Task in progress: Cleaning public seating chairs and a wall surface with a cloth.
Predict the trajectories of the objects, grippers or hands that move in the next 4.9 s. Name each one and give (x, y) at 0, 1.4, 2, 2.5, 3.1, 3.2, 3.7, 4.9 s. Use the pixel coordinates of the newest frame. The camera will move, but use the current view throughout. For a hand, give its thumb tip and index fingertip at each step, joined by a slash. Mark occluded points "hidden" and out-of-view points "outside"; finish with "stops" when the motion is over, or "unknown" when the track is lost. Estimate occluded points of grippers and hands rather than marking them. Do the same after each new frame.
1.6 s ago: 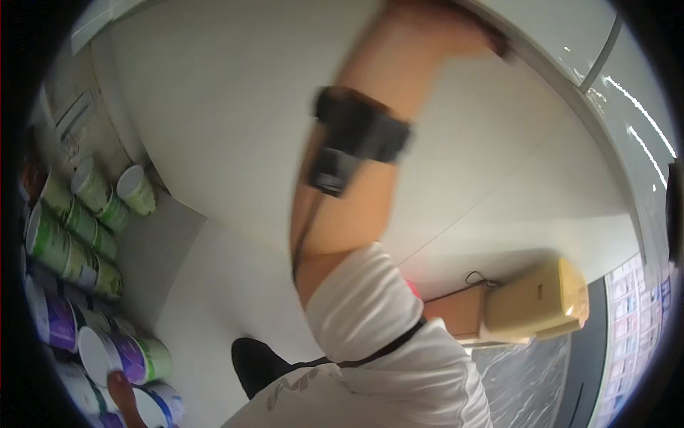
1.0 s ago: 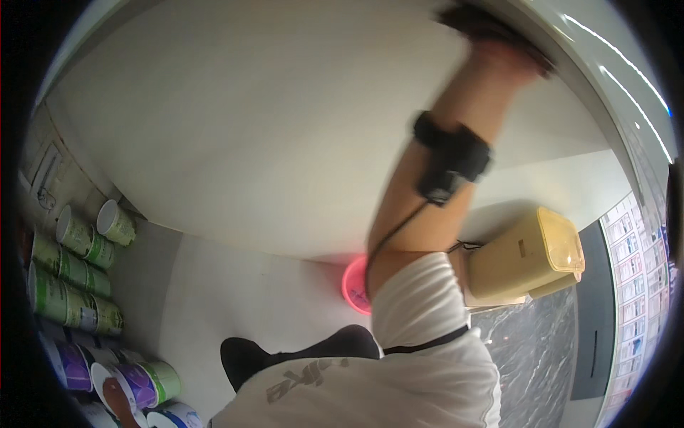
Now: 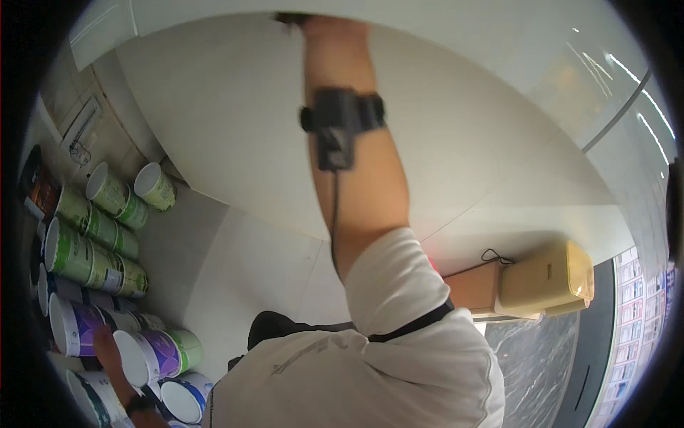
brown cleaning cloth: (296, 19) (606, 152) (567, 143) (528, 99) (372, 82) (382, 85) (541, 201) (506, 165)
left hand: (111, 327)/(111, 327) (368, 40)/outside (380, 146)/(382, 122) (376, 137)/(369, 118) (336, 152)/(336, 133) (333, 149)/(331, 130) unknown
right hand: (372, 42)/(378, 25) (614, 183)/(628, 167) (559, 125)/(581, 132) (515, 81)/(543, 81) (355, 91)/(353, 68) (361, 94)/(360, 71) (548, 188)/(561, 194) (493, 150)/(517, 149)

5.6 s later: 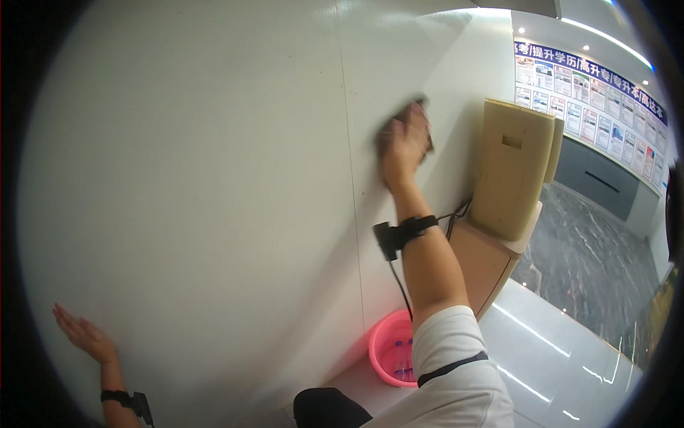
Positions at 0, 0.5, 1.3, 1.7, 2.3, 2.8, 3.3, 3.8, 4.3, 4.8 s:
brown cleaning cloth: (405, 137) (331, 33) (398, 316) (631, 294) hidden (649, 246) hidden hidden hidden hidden
left hand: (78, 317)/(58, 303) (89, 257)/(78, 211) (113, 158)/(120, 93) unknown
right hand: (396, 123)/(412, 103) (292, 34)/outside (428, 310)/(411, 294) (632, 282)/(624, 289) unknown

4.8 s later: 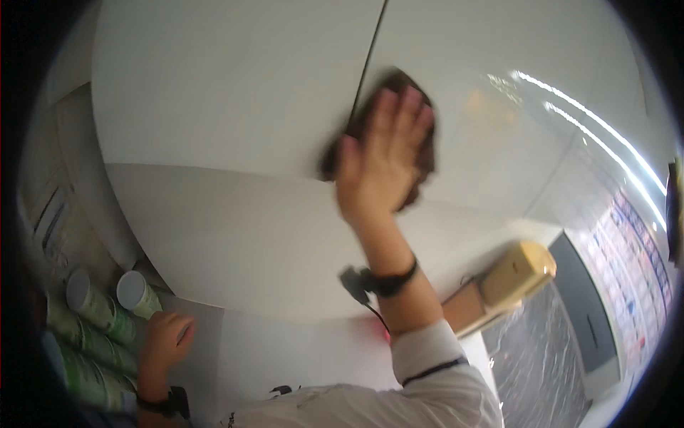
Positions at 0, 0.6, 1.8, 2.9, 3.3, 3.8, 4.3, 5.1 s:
brown cleaning cloth: (385, 139) (130, 113) (583, 137) (575, 139) (605, 164) (612, 199) (622, 186) (604, 101)
left hand: (194, 330)/(193, 325) (152, 332)/(151, 327) (581, 345)/(644, 311) (573, 317)/(614, 266) (609, 274)/(622, 244) (548, 142)/(568, 116) (555, 151)/(573, 116) (515, 153)/(533, 113)
right hand: (346, 138)/(389, 91) (113, 141)/(103, 110) (572, 125)/(588, 108) (559, 135)/(570, 111) (599, 161)/(608, 146) (614, 195)/(620, 187) (625, 177)/(632, 170) (596, 86)/(609, 69)

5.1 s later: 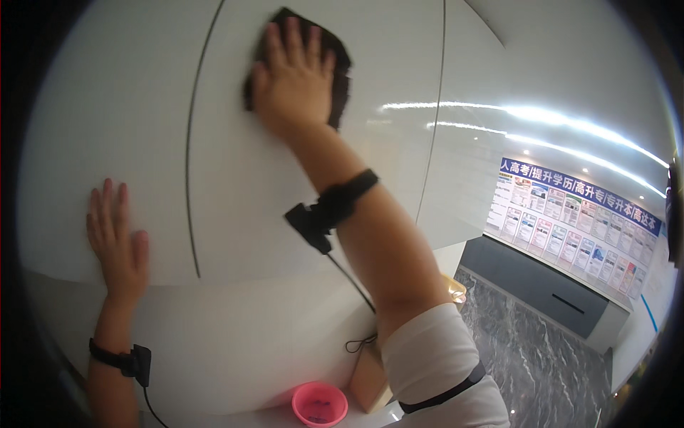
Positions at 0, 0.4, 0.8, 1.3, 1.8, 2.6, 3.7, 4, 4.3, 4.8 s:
brown cleaning cloth: (299, 70) (222, 72) (397, 59) (507, 143) (477, 106) (293, 368) (347, 362) (346, 367) (353, 370) (389, 346)
left hand: (141, 230)/(124, 187) (153, 242)/(132, 198) (123, 235)/(105, 195) (95, 214)/(59, 205) (120, 221)/(78, 212) (199, 342)/(190, 317) (320, 363)/(314, 355) (326, 366)/(322, 358) (321, 365)/(319, 364) outside/(235, 414)
right hand: (258, 66)/(276, 26) (181, 80)/(185, 41) (378, 48)/(387, 21) (504, 135)/(508, 121) (472, 93)/(475, 73) (287, 350)/(284, 357) (364, 352)/(343, 346) (362, 353)/(340, 347) (368, 355)/(347, 349) (402, 328)/(384, 325)

